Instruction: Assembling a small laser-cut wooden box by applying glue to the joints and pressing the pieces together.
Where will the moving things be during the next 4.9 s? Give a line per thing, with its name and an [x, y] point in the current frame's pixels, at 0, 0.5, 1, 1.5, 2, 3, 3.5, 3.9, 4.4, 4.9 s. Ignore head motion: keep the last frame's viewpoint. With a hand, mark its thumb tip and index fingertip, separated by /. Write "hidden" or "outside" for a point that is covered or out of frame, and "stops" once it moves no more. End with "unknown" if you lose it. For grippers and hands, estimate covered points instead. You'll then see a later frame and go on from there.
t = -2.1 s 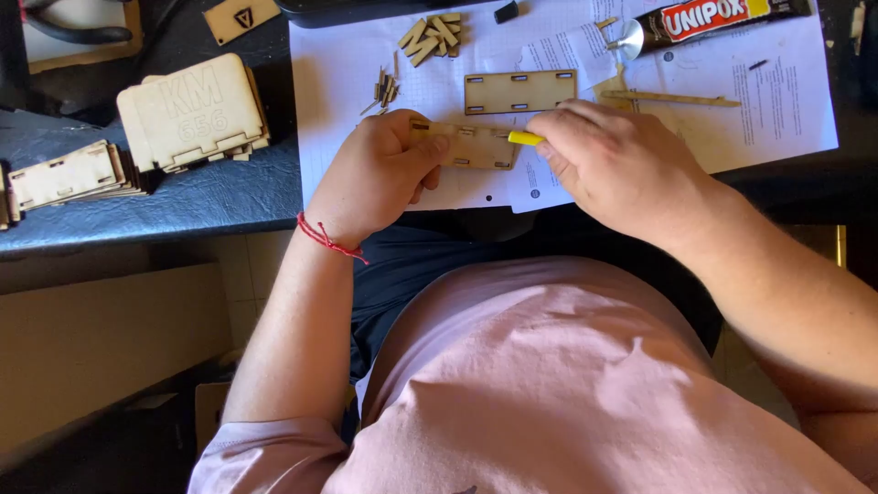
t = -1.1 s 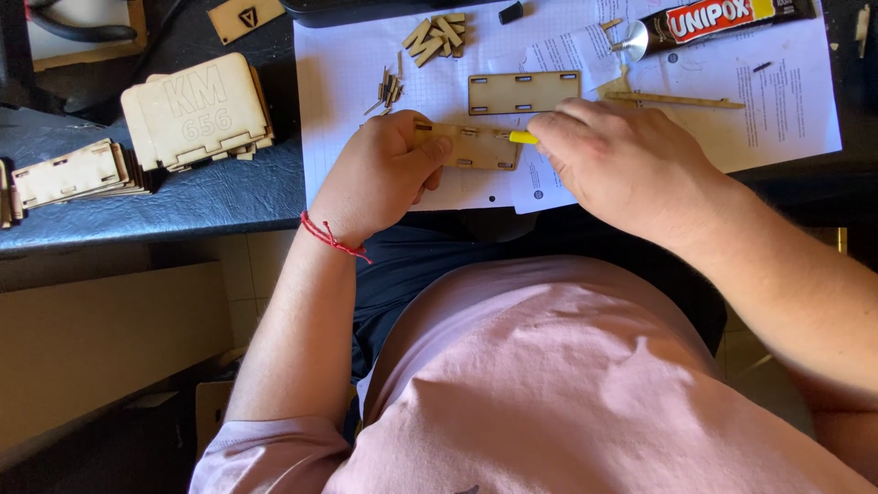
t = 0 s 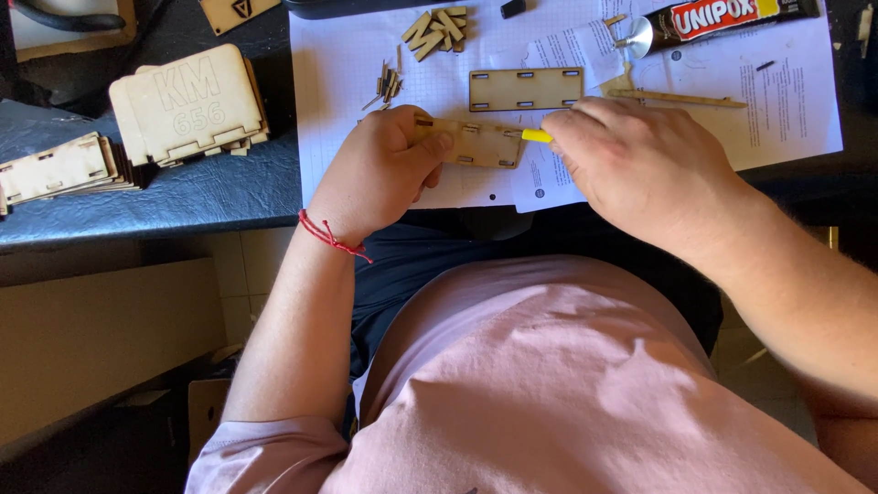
slotted rectangular wooden panel: [469, 143] [469, 142] [467, 143] [469, 143] [470, 142] [471, 145] [464, 152] [489, 174] [507, 191] [524, 197]
yellow utility knife: [545, 137] [544, 136] [535, 137] [540, 132] [536, 132] [586, 143] [639, 143] [671, 139] stops
left hand: [445, 137]/[428, 169] [446, 137]/[429, 168] [444, 137]/[426, 179] [447, 136]/[426, 172] [446, 138]/[427, 171] [445, 140]/[426, 172] [440, 148]/[429, 178] [468, 186]/[466, 170] [481, 203]/[487, 203] [485, 217]/[486, 219]
right hand: [578, 148]/[577, 143] [575, 145]/[570, 140] [568, 144]/[566, 144] [575, 141]/[573, 141] [573, 139]/[573, 143] [616, 152]/[593, 139] [634, 146]/[634, 128] [513, 162]/[501, 142] [547, 171]/[531, 170] [578, 198]/[575, 187]

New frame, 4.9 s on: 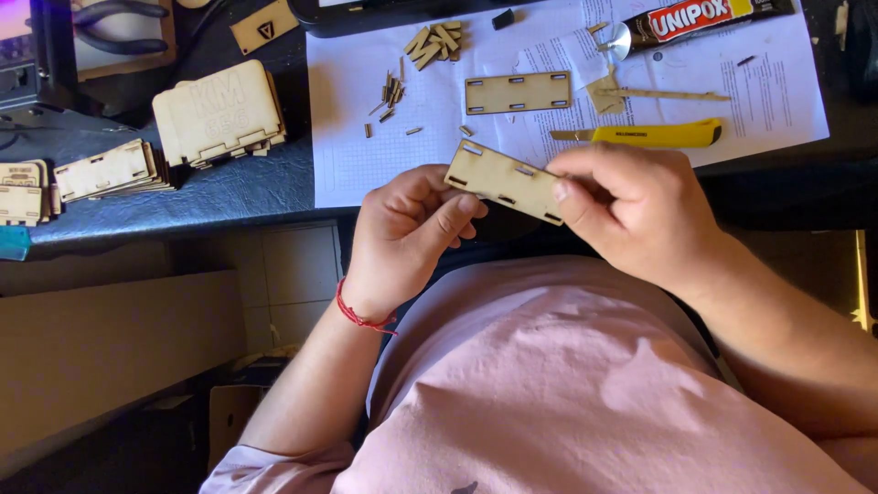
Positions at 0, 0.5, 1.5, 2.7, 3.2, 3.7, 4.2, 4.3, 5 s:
slotted rectangular wooden panel: [508, 182] [552, 225] [606, 163] [620, 133] [615, 126] [515, 148] [485, 159] [485, 159] [493, 146]
left hand: [472, 201]/[474, 205] [491, 227]/[506, 255] [396, 88]/[409, 83] [457, 152]/[413, 78] [477, 101]/[496, 78] [464, 184]/[471, 138] [442, 178]/[436, 142] [447, 179]/[433, 140] [471, 163]/[458, 122]
right hand: [557, 182]/[554, 172] [557, 261]/[568, 201] [606, 181]/[624, 168] [629, 147]/[633, 132] [625, 142]/[616, 136] [523, 148]/[534, 149] [522, 165]/[532, 156] [515, 187]/[527, 159] [679, 100]/[682, 74]

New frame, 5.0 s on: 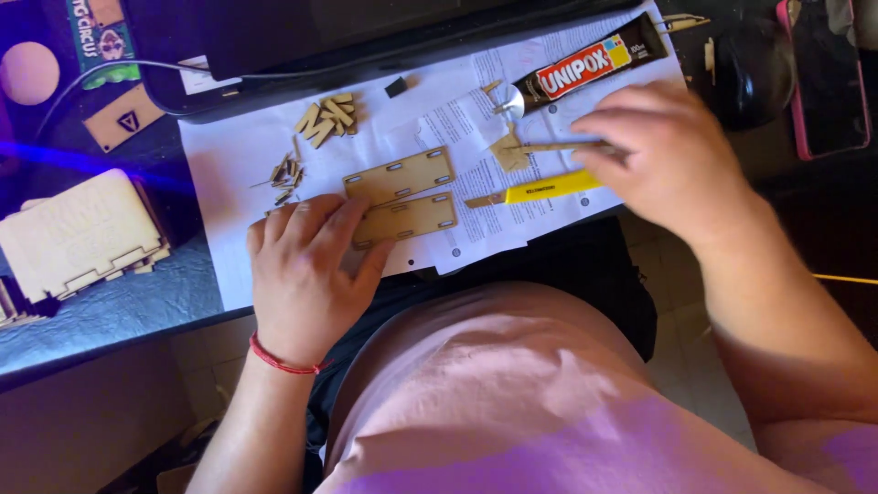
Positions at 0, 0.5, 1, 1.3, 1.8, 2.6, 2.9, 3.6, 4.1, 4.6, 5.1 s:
thin wooden stick: [567, 145] [551, 140] [546, 125] [541, 119] [532, 116] [533, 123] [533, 122] [518, 119] [516, 124] [517, 134] [553, 127]
left hand: [385, 239]/[363, 201] [499, 241]/[471, 163] [516, 231]/[477, 164] [512, 228]/[477, 160] [512, 227]/[478, 158] [508, 219]/[475, 160] [509, 220]/[473, 160] [506, 222]/[474, 158] [507, 220]/[473, 160] [501, 220]/[475, 159] [465, 205]/[462, 181]
right hand: [576, 150]/[574, 126] [573, 140]/[573, 136] [561, 127]/[564, 132] [561, 108]/[558, 124] [560, 116]/[552, 120] [575, 120]/[555, 127] [577, 119]/[556, 127] [572, 129]/[520, 113] [574, 133]/[519, 122] [590, 147]/[521, 132] [578, 128]/[548, 128]

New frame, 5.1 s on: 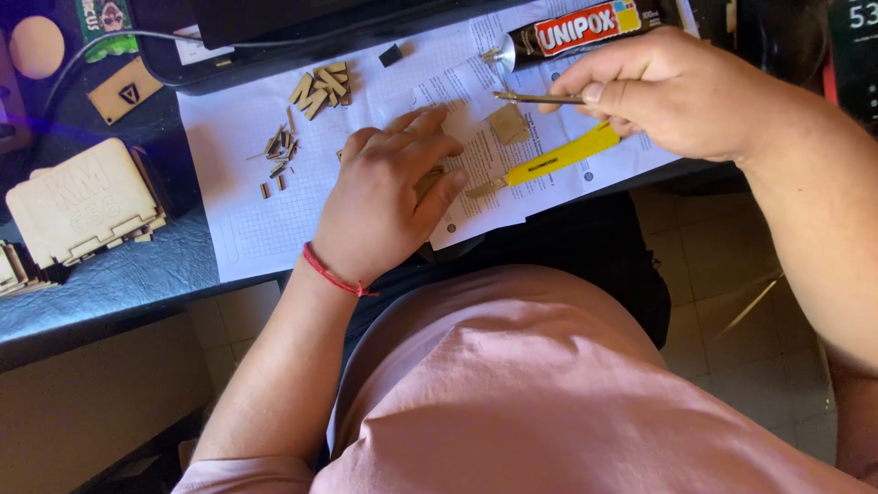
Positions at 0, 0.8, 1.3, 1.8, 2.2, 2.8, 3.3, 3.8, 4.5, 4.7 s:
slotted rectangular wooden panel: hidden [386, 142] [394, 132] [395, 146] [373, 129] [400, 136] [413, 158] [421, 173] [432, 182] [429, 178]
thin wooden stick: [558, 99] [546, 95] [496, 142] [495, 144] [527, 150] [504, 154] [480, 158] [484, 168] [485, 151] [487, 163]
left hand: [461, 178]/[459, 153] [384, 157]/[358, 155] [399, 197]/[391, 153] [386, 222]/[401, 192] [352, 139]/[359, 112] [358, 144]/[368, 152] [404, 209]/[400, 175] [418, 232]/[433, 200] [426, 239]/[444, 205] [421, 234]/[440, 203]
right hand: [584, 97]/[553, 98] [574, 111]/[548, 90] [529, 144]/[502, 121] [533, 152]/[517, 133] [557, 162]/[542, 137] [531, 165]/[517, 141] [511, 172]/[492, 141] [516, 178]/[493, 156] [524, 151]/[492, 151] [532, 154]/[503, 166]

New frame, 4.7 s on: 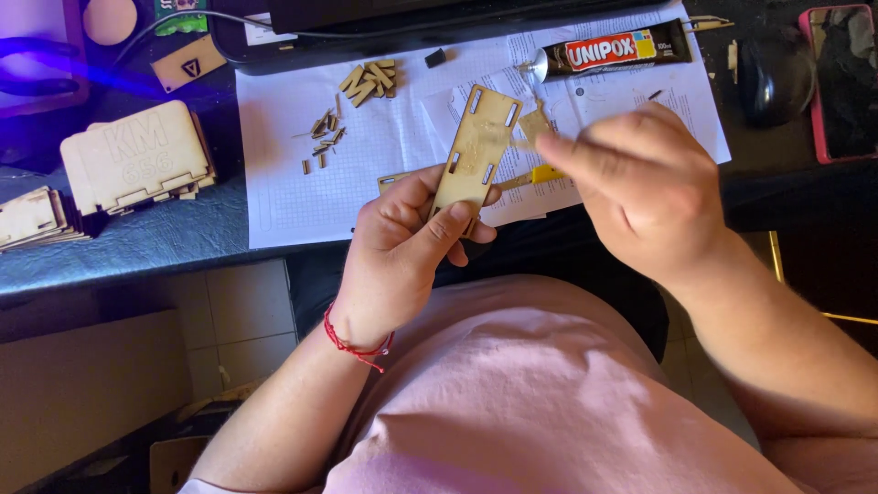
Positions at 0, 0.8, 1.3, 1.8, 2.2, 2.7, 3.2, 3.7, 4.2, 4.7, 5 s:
slotted rectangular wooden panel: [475, 155] [472, 155] [481, 159] [479, 161] [484, 167] [498, 172] [497, 163] [501, 174] [505, 182] [511, 194] [512, 191]
thin wooden stick: [530, 144] [543, 129] [517, 187] [516, 169] [535, 155] [546, 135] [538, 203] [567, 146] [583, 136] [589, 153] [561, 165]
left hand: [464, 204]/[480, 181] [462, 204]/[479, 186] [470, 220]/[484, 172] [469, 222]/[484, 180] [473, 224]/[489, 188] [478, 227]/[500, 195] [488, 224]/[501, 184] [496, 233]/[502, 188] [500, 240]/[510, 198] [499, 251]/[512, 209] [502, 248]/[513, 203]
right hand: [568, 142]/[548, 143] [589, 134]/[563, 126] [557, 190]/[523, 177] [558, 178]/[529, 159] [571, 162]/[547, 146] [580, 129]/[559, 126] [570, 196]/[555, 196] [592, 153]/[582, 146] [615, 141]/[604, 131] [622, 160]/[609, 146] [590, 176]/[574, 162]

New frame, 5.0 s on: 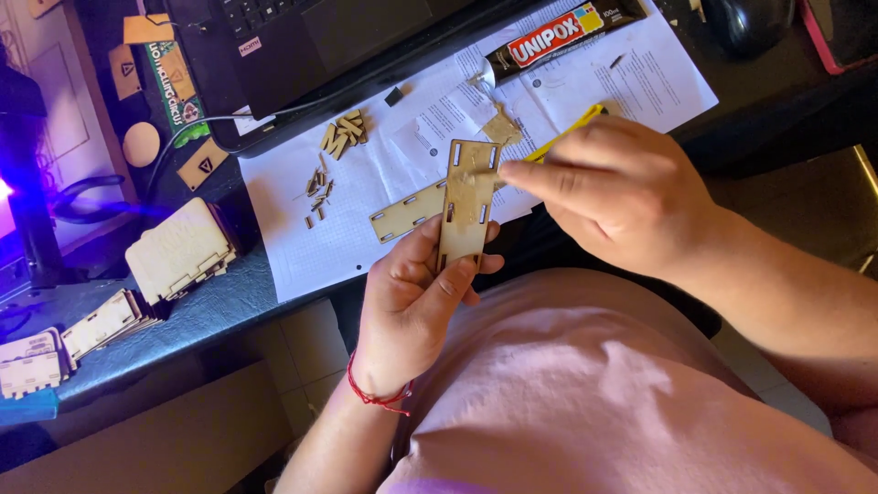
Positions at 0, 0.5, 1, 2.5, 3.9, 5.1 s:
slotted rectangular wooden panel: [468, 204] [469, 208] [465, 217] [470, 209] [488, 228] [488, 223]
thin wooden stick: [499, 172] [505, 183] [525, 167] [520, 180] [545, 175] [551, 170]
left hand: [468, 260]/[476, 214] [467, 262]/[475, 219] [458, 272]/[475, 236] [468, 266]/[478, 228] [471, 276]/[493, 241] [475, 273]/[492, 234]
right hand: [533, 173]/[506, 168] [533, 189]/[513, 181] [563, 160]/[536, 159] [562, 178]/[538, 176] [584, 134]/[559, 157] [585, 156]/[569, 166]

